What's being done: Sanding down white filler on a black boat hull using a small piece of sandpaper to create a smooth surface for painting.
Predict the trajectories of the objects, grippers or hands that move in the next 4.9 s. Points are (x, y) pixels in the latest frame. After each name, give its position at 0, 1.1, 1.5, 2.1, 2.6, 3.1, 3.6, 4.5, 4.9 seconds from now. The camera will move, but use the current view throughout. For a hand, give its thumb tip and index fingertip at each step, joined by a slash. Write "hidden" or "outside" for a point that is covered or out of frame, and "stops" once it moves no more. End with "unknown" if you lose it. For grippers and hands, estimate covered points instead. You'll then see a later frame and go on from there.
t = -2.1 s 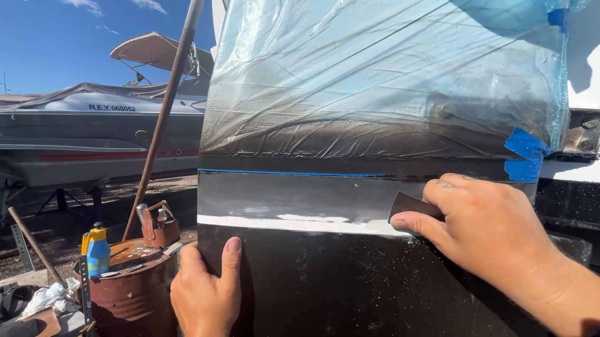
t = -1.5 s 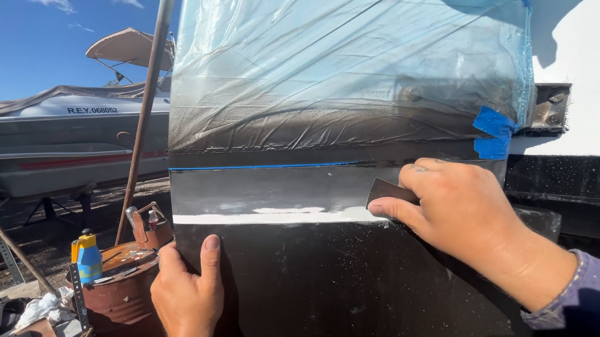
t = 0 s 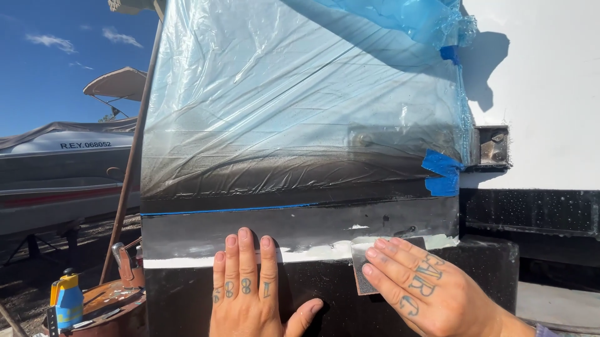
small piece of dark sandpaper: (373, 266) (374, 257) (373, 253) (390, 244) (409, 242) (377, 259) (329, 267) (334, 257) (316, 253)
left hand: (323, 301)/(266, 241) (333, 325)/(293, 246) (298, 325)/(258, 247) (345, 272)/(348, 244) (381, 285)/(389, 256) (300, 305)/(268, 255) (196, 272)/(168, 275) (197, 274)/(159, 262) (195, 272)/(161, 270)
right hand: (388, 289)/(368, 271) (402, 280)/(372, 260) (407, 282)/(373, 259) (410, 260)/(395, 237) (428, 278)/(424, 249) (400, 290)/(376, 272) (342, 298)/(319, 284) (330, 295)/(303, 279) (319, 285)/(289, 270)

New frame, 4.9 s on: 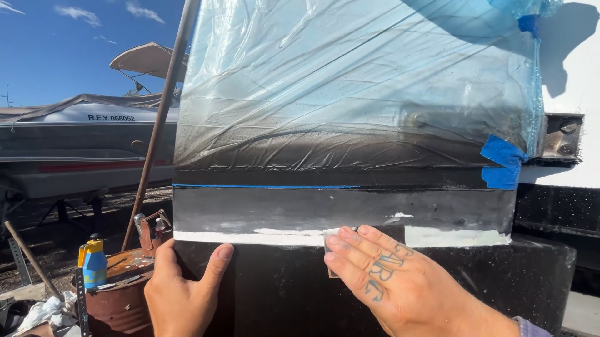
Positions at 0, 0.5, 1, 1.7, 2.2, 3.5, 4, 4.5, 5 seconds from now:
small piece of dark sandpaper: (362, 243) (393, 250) (353, 250) (376, 249) (388, 253) (397, 256) (358, 250) (393, 251) outside
left hand: (225, 250)/(189, 244) (225, 250)/(189, 248) (221, 252)/(186, 249) (225, 251)/(187, 251) (225, 251)/(192, 253) (222, 250)/(188, 254) (230, 251)/(197, 252) (223, 252)/(187, 251) (427, 325)/(384, 249)
right hand: (362, 278)/(331, 259) (379, 282)/(360, 265) (362, 286)/(330, 263) (384, 281)/(350, 263) (389, 292)/(355, 269) (406, 292)/(372, 264) (369, 296)/(338, 265) (407, 295)/(370, 263) outside

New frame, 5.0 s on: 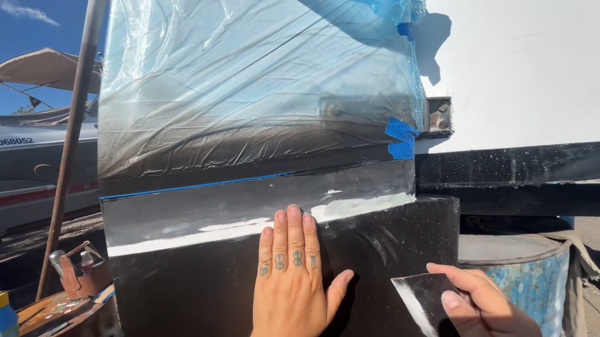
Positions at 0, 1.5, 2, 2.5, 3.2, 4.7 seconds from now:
small piece of dark sandpaper: (427, 301) hidden (366, 304) (392, 321) (379, 288) (457, 178)
left hand: (350, 271)/(306, 216) outside (379, 328)/(369, 332) (372, 325)/(360, 326) (361, 298)/(365, 311) (385, 255)/(381, 203)

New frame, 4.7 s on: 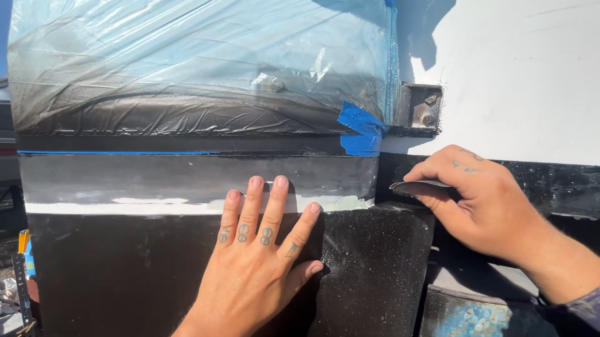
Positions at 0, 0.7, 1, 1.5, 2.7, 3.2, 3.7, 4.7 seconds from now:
small piece of dark sandpaper: (420, 188) (450, 214) (399, 212) (361, 206) (396, 195) (355, 192) (362, 189) (363, 194)
left hand: (320, 261)/(315, 203) (352, 238)/(362, 231) (249, 221)/(251, 210) (125, 174)/(101, 202) (110, 159)/(90, 163) (240, 215)/(217, 180) (338, 203)/(314, 211) (339, 206)/(314, 213)
right hand: (419, 190)/(409, 183) (447, 219)/(440, 209) (402, 227)/(392, 217) (359, 223)/(351, 212) (408, 214)/(393, 190) (382, 191)/(356, 183) (382, 190)/(374, 184) (377, 194)/(369, 193)

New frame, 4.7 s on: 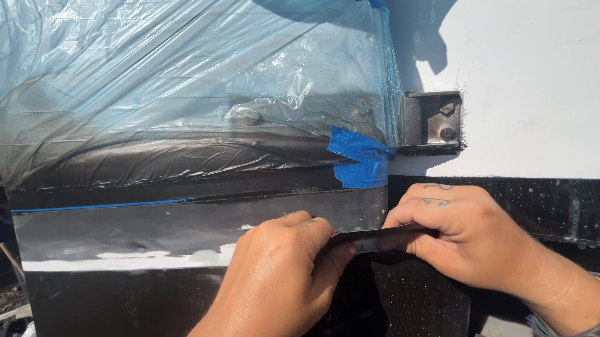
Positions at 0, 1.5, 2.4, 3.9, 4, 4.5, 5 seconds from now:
small piece of dark sandpaper: (377, 236) (318, 234) (333, 236) (282, 235) (310, 235) (331, 231) (342, 224)
left hand: (347, 253)/(316, 263) (303, 257)/(268, 275) (309, 256)/(275, 266) (256, 262)/(215, 278) (284, 259)/(254, 270) (232, 265)/(212, 216) (40, 285)/(68, 332)
right hand: (396, 235)/(384, 236) (340, 256)/(360, 236) (347, 257)/(371, 237) (294, 257)/(336, 244) (325, 256)/(362, 240) (354, 243)/(365, 240) (323, 244)/(346, 223)

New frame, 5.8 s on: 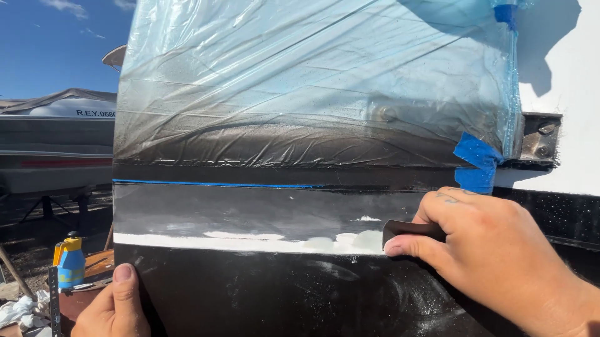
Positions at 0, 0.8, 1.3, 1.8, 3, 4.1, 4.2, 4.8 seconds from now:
small piece of dark sandpaper: (409, 233) (421, 224) (365, 220) (406, 217) (381, 229) (424, 218) (404, 223) (412, 219)
left hand: (124, 262)/(146, 311) (126, 261)/(148, 311) (124, 266)/(142, 321) (125, 262)/(136, 317) (131, 266)/(135, 320) unknown
right hand: (391, 248)/(429, 234) (400, 243)/(440, 229) (345, 242)/(392, 220) (383, 239)/(439, 224) (356, 246)/(407, 229) (403, 239)/(437, 214) (382, 241)/(420, 223) (397, 247)/(442, 220)

